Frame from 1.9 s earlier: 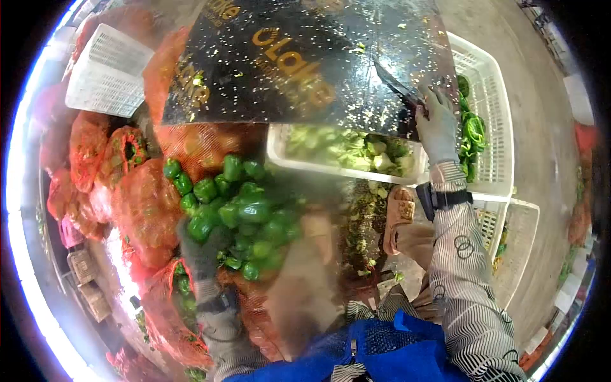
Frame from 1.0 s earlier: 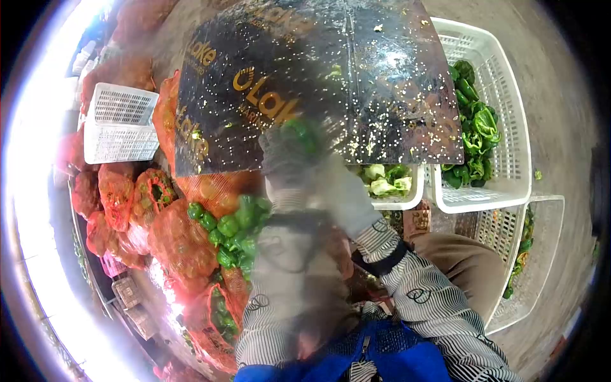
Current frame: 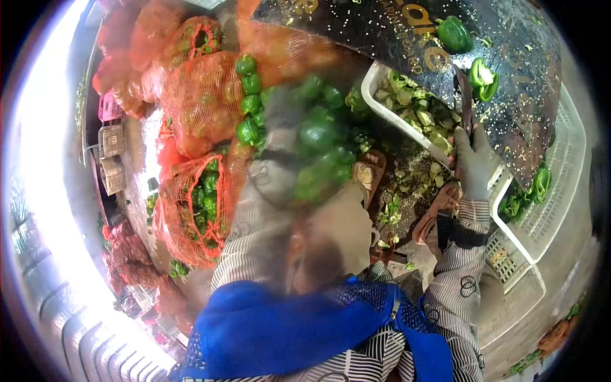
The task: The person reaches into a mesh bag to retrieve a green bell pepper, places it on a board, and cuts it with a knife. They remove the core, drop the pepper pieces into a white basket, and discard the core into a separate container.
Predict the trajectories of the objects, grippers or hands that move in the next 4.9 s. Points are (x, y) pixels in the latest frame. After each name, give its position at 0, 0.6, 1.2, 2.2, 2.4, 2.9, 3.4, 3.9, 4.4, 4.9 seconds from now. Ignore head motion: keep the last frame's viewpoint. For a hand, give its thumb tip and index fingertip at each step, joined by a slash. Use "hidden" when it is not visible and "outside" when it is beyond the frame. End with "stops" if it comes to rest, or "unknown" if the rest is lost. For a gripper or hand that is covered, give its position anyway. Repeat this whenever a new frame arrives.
curved knife: (465, 100) (467, 106) hidden (466, 113) (454, 137) (455, 107) (448, 106) (442, 105) (436, 104) (434, 108)
green bell pepper: hidden (402, 49) (413, 46) (443, 28) stops
green bell pepper: hidden hidden hidden hidden hidden (369, 47) (410, 43) (405, 42) (427, 34) (427, 34)
left hand: (307, 99)/(292, 82) (404, 61)/(391, 32) (413, 52)/(412, 29) (312, 58)/(309, 43) (296, 158)/(281, 129) (369, 63)/(336, 30) (383, 40)/(389, 24) (394, 26)/(386, 21) (258, 77)/(250, 73) (288, 126)/(270, 114)
right hand: (459, 127)/(467, 114) (459, 132)/(474, 108) (407, 90)/(420, 78) (455, 140)/(464, 129) (443, 154)/(455, 144) (447, 131)/(463, 107) (422, 92)/(427, 90) (402, 104)/(413, 92) (433, 127)/(437, 120) (425, 132)/(436, 124)

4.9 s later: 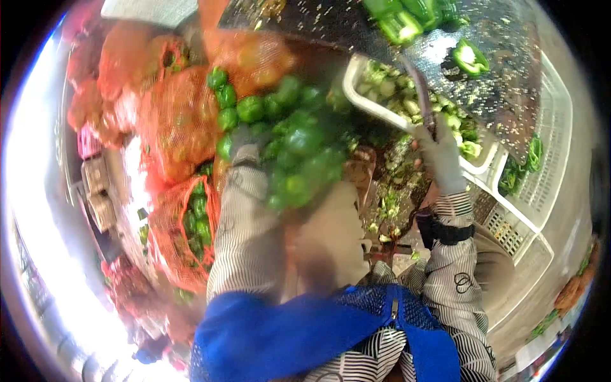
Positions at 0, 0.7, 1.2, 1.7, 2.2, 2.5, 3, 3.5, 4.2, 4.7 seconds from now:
curved knife: (422, 95) hidden hidden (395, 88) (409, 56) (423, 103) (450, 104) (468, 101) (448, 60) (456, 60)
green bell pepper: hidden (351, 35) (362, 32) (369, 1) stops
large green bell pepper: hidden hidden hidden hidden hidden hidden hidden (345, 100) (414, 46) (426, 53)
left hand: (269, 135)/(248, 125) (351, 27)/(343, 14) (373, 38)/(370, 16) outside (303, 133)/(283, 122) (319, 133)/(298, 109) (309, 124)/(293, 111) (351, 100)/(330, 68) (420, 26)/(414, 18) (423, 21)/(394, 3)
right hand: (416, 123)/(425, 112) (418, 88)/(424, 74) (382, 66)/(386, 64) (401, 109)/(400, 82) (408, 74)/(409, 58) (423, 131)/(424, 112) (445, 136)/(452, 111) (463, 134)/(472, 110) (439, 90)/(450, 79) (414, 92)/(421, 78)

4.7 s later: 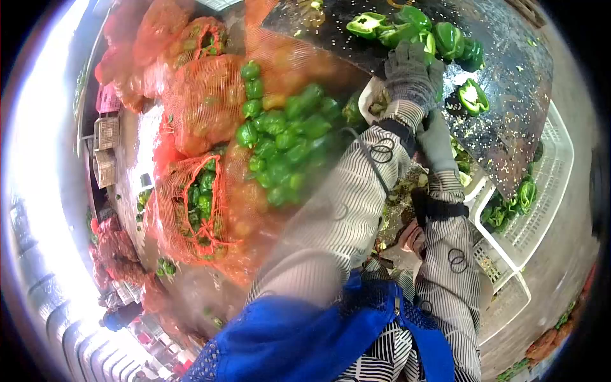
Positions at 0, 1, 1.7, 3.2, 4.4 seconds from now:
curved knife: (460, 98) (470, 100) (456, 128) hidden hidden
large green bell pepper: (434, 88) (460, 60) stops
left hand: (436, 61)/(417, 41) (353, 102)/(348, 94) (351, 117)/(350, 96) (442, 130)/(441, 81) (440, 102)/(435, 86)
right hand: (417, 119)/(427, 109) (464, 119)/(469, 108) (444, 160)/(451, 143) (455, 160)/(459, 147) (437, 148)/(449, 140)

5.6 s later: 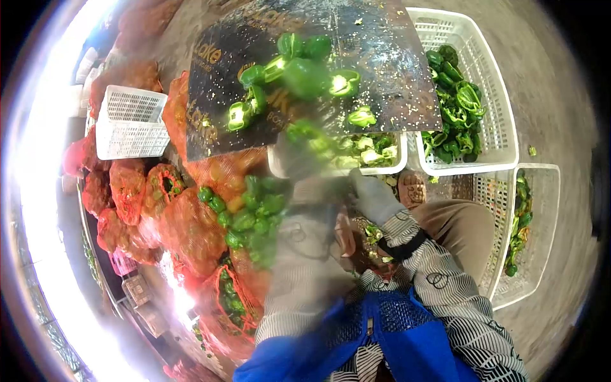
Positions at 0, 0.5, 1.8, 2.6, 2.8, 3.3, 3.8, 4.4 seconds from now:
curved knife: hidden (358, 59) (388, 65) stops
green bell pepper: (307, 137) (290, 108) (330, 164) (321, 166) (324, 171) (468, 113) hidden hidden
green bell pepper half: hidden hidden (381, 102) (381, 102) (381, 102) (381, 102) (391, 95) (363, 134)
left hand: (297, 133)/(281, 132) (293, 121)/(265, 105) (313, 181)/(325, 121) (338, 179)/(314, 138) (341, 179)/(319, 139) (394, 119)/(367, 82) (400, 113)/(382, 75) (364, 141)/(344, 110)
right hand: (351, 192)/(352, 173) (359, 82)/(358, 65) (343, 186)/(330, 163) (331, 171)/(327, 152) (339, 171)/(332, 158) (462, 118)/(470, 97) (419, 122)/(412, 108) (364, 160)/(361, 122)

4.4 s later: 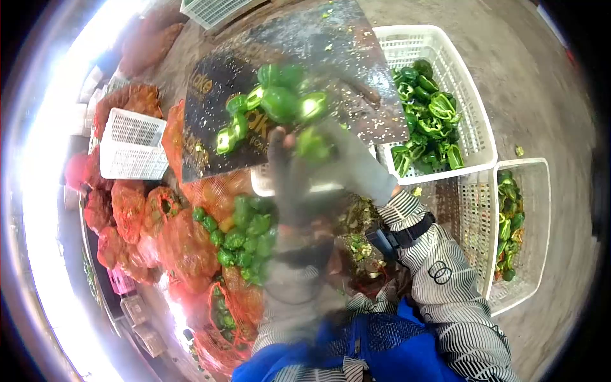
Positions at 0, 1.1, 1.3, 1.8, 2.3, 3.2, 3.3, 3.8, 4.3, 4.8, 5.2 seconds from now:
green bell pepper half: (313, 105) (313, 105) (313, 105) (313, 105) (313, 105) (319, 139) (320, 144) (324, 169) (329, 157) (323, 157) (430, 96)
green bell pepper half: (312, 145) (247, 174) (259, 177) (300, 172) (315, 156) hidden hidden hidden hidden hidden hidden
left hand: (304, 148)/(291, 126) (216, 177)/(238, 149) (217, 176)/(253, 145) (273, 155)/(296, 143) (298, 160)/(310, 126) (331, 112)/(324, 93) (333, 113)/(323, 96) (354, 154)/(346, 135) (330, 168)/(326, 150) (309, 164)/(306, 159) (305, 126)/(276, 107)
right hand: (314, 167)/(310, 135) (305, 173)/(300, 152) (294, 180)/(282, 165) (313, 158)/(309, 146) (336, 151)/(331, 127) (402, 131)/(400, 106) (397, 132)/(392, 116) (346, 130)/(343, 129) (316, 148)/(304, 137) (313, 152)/(309, 138) (416, 86)/(430, 70)

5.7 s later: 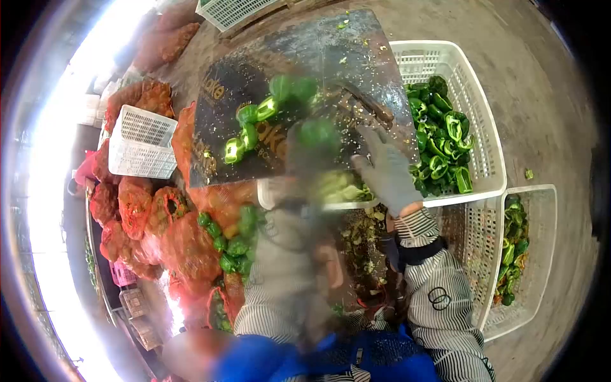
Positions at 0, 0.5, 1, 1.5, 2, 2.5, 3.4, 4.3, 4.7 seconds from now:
large green bell pepper: (317, 139) (303, 167) (232, 176) (288, 171) (279, 172) (271, 175) (278, 185) hidden hidden
large green pepper half: hidden (335, 153) (329, 128) (329, 128) (329, 128) (329, 128) (329, 128) (352, 128) (338, 145)
left hand: (331, 140)/(301, 120) (279, 181)/(271, 158) (203, 192)/(220, 166) (290, 199)/(250, 161) (283, 175)/(263, 163) (287, 192)/(277, 172) (270, 166)/(255, 156) (360, 152)/(367, 138) (345, 162)/(347, 151)
right hand: (359, 158)/(369, 128) (334, 164)/(334, 134) (339, 147)/(338, 119) (286, 194)/(279, 166) (290, 203)/(283, 174) (279, 199)/(278, 182) (308, 195)/(297, 186) (372, 143)/(375, 122) (359, 163)/(360, 143)

